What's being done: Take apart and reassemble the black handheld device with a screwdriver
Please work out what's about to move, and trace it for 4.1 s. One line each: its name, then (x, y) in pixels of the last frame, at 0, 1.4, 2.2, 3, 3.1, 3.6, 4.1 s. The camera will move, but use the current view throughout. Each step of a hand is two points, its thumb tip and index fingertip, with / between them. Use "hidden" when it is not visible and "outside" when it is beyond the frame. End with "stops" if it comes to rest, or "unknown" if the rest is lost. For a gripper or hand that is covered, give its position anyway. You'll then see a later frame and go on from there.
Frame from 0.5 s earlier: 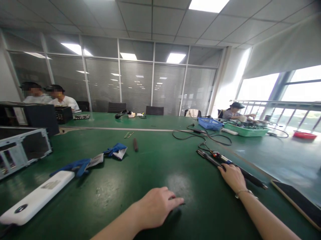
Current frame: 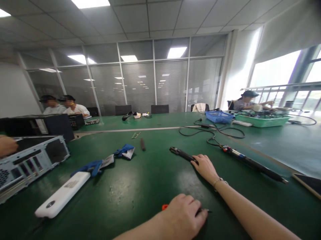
black plastic casing half: (185, 156) (178, 183) (178, 183) (179, 186) (178, 187) (180, 187) (172, 163)
black corded electric screwdriver body: (252, 164) hidden (206, 157) (174, 172) stops
left hand: (204, 223)/(207, 212) (163, 194)/(161, 178) (163, 194)/(161, 179) (166, 199)/(163, 184) (166, 200)/(163, 184) (167, 196)/(164, 179) (156, 172)/(156, 161)

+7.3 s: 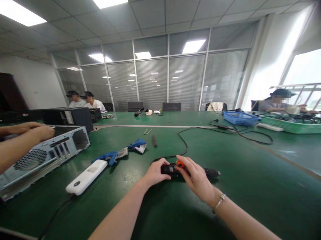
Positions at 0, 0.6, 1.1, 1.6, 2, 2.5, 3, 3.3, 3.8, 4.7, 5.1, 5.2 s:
black plastic casing half: (181, 170) (179, 170) (180, 170) (179, 171) (184, 176) (186, 176) (187, 175) (187, 175) (183, 175) (184, 176) (194, 177) (193, 178)
black corded electric screwdriver body: (188, 175) (187, 174) (187, 174) (188, 175) (192, 179) (193, 179) (191, 180) (192, 179) (192, 179) (192, 180) (197, 181) (197, 181)
orange-handled screwdriver: (180, 166) (179, 164) (178, 166) (180, 167) (183, 168) (184, 167) (191, 160) (191, 161) (183, 160) (184, 164) (170, 163) (167, 164)
left hand: (171, 181)/(169, 167) (171, 181)/(169, 168) (171, 181)/(169, 168) (172, 183)/(170, 169) (176, 190)/(173, 173) (180, 185)/(179, 171) (179, 184)/(179, 170) (178, 185)/(179, 169) (178, 184)/(178, 170) (172, 188)/(174, 173) (172, 187)/(170, 177) (171, 184)/(170, 178)
right hand: (181, 168)/(175, 156) (181, 170)/(176, 155) (180, 171)/(176, 157) (181, 171)/(177, 157) (183, 173)/(181, 158) (184, 172)/(182, 157) (192, 166)/(197, 150) (192, 165)/(197, 151) (184, 164)/(182, 149) (184, 168)/(188, 153) (172, 170)/(169, 156) (169, 169)/(164, 155)

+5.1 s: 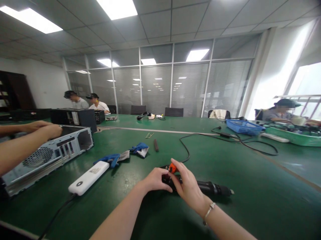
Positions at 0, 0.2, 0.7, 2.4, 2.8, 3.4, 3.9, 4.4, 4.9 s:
black plastic casing half: (196, 185) (195, 185) (196, 183) (193, 182) (193, 183) (185, 181) (183, 181) stops
black corded electric screwdriver body: (199, 189) (198, 189) (199, 186) (197, 186) (196, 187) (189, 186) (187, 185) (186, 184) (186, 182)
orange-handled screwdriver: (172, 169) (170, 169) (168, 170) (164, 170) (165, 172) (183, 160) (183, 164) stops
left hand: (173, 193)/(172, 183) (172, 190)/(171, 184) (170, 187)/(169, 184) (168, 183)/(168, 182) (170, 183)/(171, 180) (177, 190)/(176, 182) (174, 189)/(175, 181) (176, 186)/(179, 174) (177, 183)/(180, 176)
right hand: (174, 175)/(172, 161) (171, 174)/(167, 160) (170, 174)/(165, 161) (168, 175)/(161, 161) (169, 176)/(160, 163) (185, 165)/(187, 150) (185, 168)/(183, 153) (185, 167)/(183, 152) (185, 172)/(182, 155)

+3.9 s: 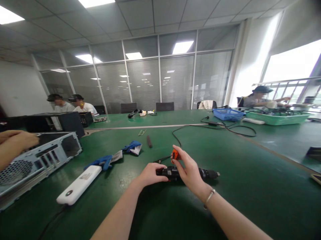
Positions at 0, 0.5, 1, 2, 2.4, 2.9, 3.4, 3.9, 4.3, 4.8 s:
left hand: (169, 182)/(169, 174) (170, 178)/(172, 167) (171, 176)/(173, 169) stops

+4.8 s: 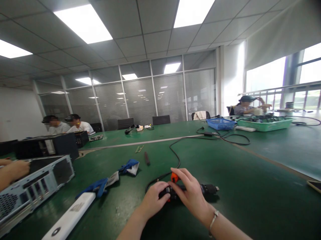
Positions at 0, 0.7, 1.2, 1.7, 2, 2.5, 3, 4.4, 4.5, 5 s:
orange-handled screwdriver: (174, 179) (173, 178) (170, 178) (171, 179) (172, 178) (170, 178) (172, 176) (181, 211) stops
left hand: (170, 196)/(173, 190) (171, 196)/(173, 190) (171, 196)/(173, 192) (171, 196)/(173, 193) (170, 195)/(173, 190) (170, 194)/(172, 192) (169, 194)/(172, 190) (168, 205)/(167, 189) stops
right hand: (174, 182)/(170, 169) (174, 182)/(169, 168) (173, 183)/(166, 169) (173, 183)/(167, 169) (173, 182)/(168, 169) (172, 183)/(164, 168) (173, 186)/(169, 167) (194, 196)/(189, 188) (194, 196)/(189, 188) (193, 198)/(187, 186)

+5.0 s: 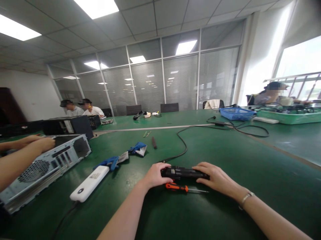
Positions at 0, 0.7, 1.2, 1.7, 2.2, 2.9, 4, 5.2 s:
left hand: (173, 183)/(173, 167) (174, 182)/(174, 167) (173, 181)/(174, 167) (173, 181)/(174, 167) (173, 181)/(174, 167) (173, 182)/(173, 168) (172, 181)/(173, 169) (171, 176)/(170, 162)
right hand: (197, 179)/(192, 168) (197, 177)/(192, 168) (197, 177)/(192, 168) (197, 177)/(192, 168) (197, 177)/(192, 169) (197, 178)/(192, 168) (198, 179)/(193, 169) (196, 173)/(196, 166)

